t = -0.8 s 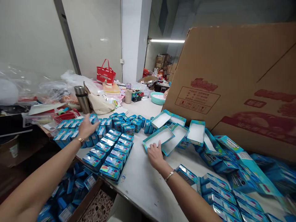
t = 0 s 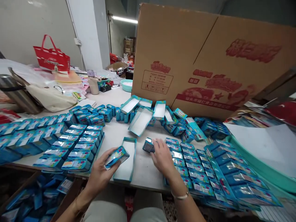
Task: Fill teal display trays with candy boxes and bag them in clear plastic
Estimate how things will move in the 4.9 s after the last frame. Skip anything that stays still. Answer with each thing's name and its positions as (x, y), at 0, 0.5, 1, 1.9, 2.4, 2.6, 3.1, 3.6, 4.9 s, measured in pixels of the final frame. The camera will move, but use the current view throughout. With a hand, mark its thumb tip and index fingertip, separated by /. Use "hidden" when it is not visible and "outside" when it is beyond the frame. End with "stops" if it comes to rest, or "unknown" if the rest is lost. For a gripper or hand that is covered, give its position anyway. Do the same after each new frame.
blue candy box: (117, 157) (125, 170) (128, 179) hidden hidden hidden (128, 175) stops
blue candy box: (149, 146) (135, 144) (126, 168) hidden hidden hidden (129, 164) stops
bunch of four blue candy boxes: hidden hidden (30, 143) (42, 143) (46, 141) (42, 142) (72, 111) (136, 142) (130, 146)
left hand: (120, 162)/(118, 150) (122, 180)/(127, 158) (129, 185)/(116, 161) (38, 152)/(18, 152) (50, 146)/(23, 150) (45, 146)/(19, 149) (63, 115)/(47, 102) (126, 128)/(136, 129) (128, 131)/(130, 134)
right hand: (150, 154)/(148, 143) (139, 148)/(139, 139) (121, 161)/(121, 162) (62, 129)/(34, 127) (64, 131)/(36, 134) (61, 130)/(33, 134) (86, 122)/(71, 99) (138, 153)/(138, 131) (132, 134)/(130, 132)

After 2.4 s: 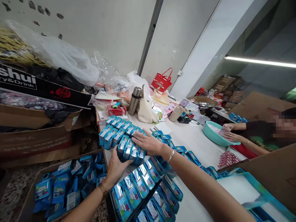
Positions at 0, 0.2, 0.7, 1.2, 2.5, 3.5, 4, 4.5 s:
bunch of four blue candy boxes: (131, 150) (129, 150) (208, 184) outside outside outside outside hidden
left hand: (131, 158)/(118, 144) (129, 156)/(117, 143) (219, 211)/(194, 157) outside outside outside unknown
right hand: (146, 150)/(132, 140) (146, 150)/(131, 140) outside/(241, 184) unknown

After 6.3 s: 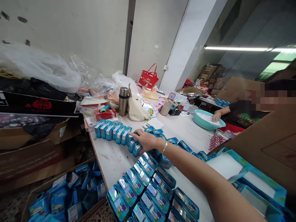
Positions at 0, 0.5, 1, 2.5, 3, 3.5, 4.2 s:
bunch of three blue candy boxes: (136, 146) (140, 139) hidden hidden outside outside outside
right hand: (139, 154)/(128, 133) (140, 147)/(136, 125) unknown

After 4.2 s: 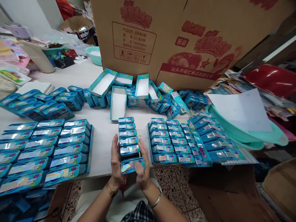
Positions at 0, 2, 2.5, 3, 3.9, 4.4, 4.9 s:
teal display tray: (129, 148) (70, 161) (56, 162) stops
teal display tray: (119, 103) (119, 103) (118, 110) hidden hidden (114, 148) (114, 148)
bunch of three blue candy boxes: (127, 128) (76, 138) (74, 139) hidden hidden hidden hidden
bunch of three blue candy boxes: (131, 155) (69, 169) (69, 167) hidden hidden hidden hidden
bunch of three blue candy boxes: outside outside outside outside outside outside (45, 167)
bunch of three blue candy boxes: outside outside outside outside outside outside (148, 116)
left hand: (111, 161)/(116, 138) outside outside outside outside unknown
right hand: (138, 162)/(139, 143) (73, 154)/(87, 138) (114, 130)/(114, 128) (35, 148)/(23, 145) outside outside (148, 129)/(159, 89)

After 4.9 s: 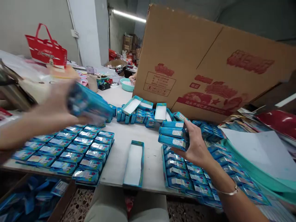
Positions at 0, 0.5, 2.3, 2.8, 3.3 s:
teal display tray: (134, 163) (134, 163) (138, 168) stops
bunch of three blue candy boxes: (90, 159) (138, 172) (137, 173) stops
bunch of three blue candy boxes: (173, 135) (184, 150) (138, 146) stops
right hand: (173, 145)/(185, 119) (183, 162)/(198, 135) (140, 134)/(142, 139) (139, 134)/(141, 139) (138, 137)/(138, 140)

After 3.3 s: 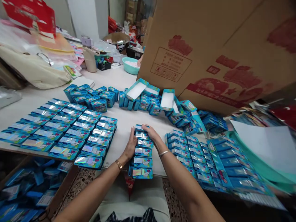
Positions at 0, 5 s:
left hand: (135, 136)/(134, 128) (268, 168)/(284, 167)
right hand: (142, 126)/(142, 128) outside

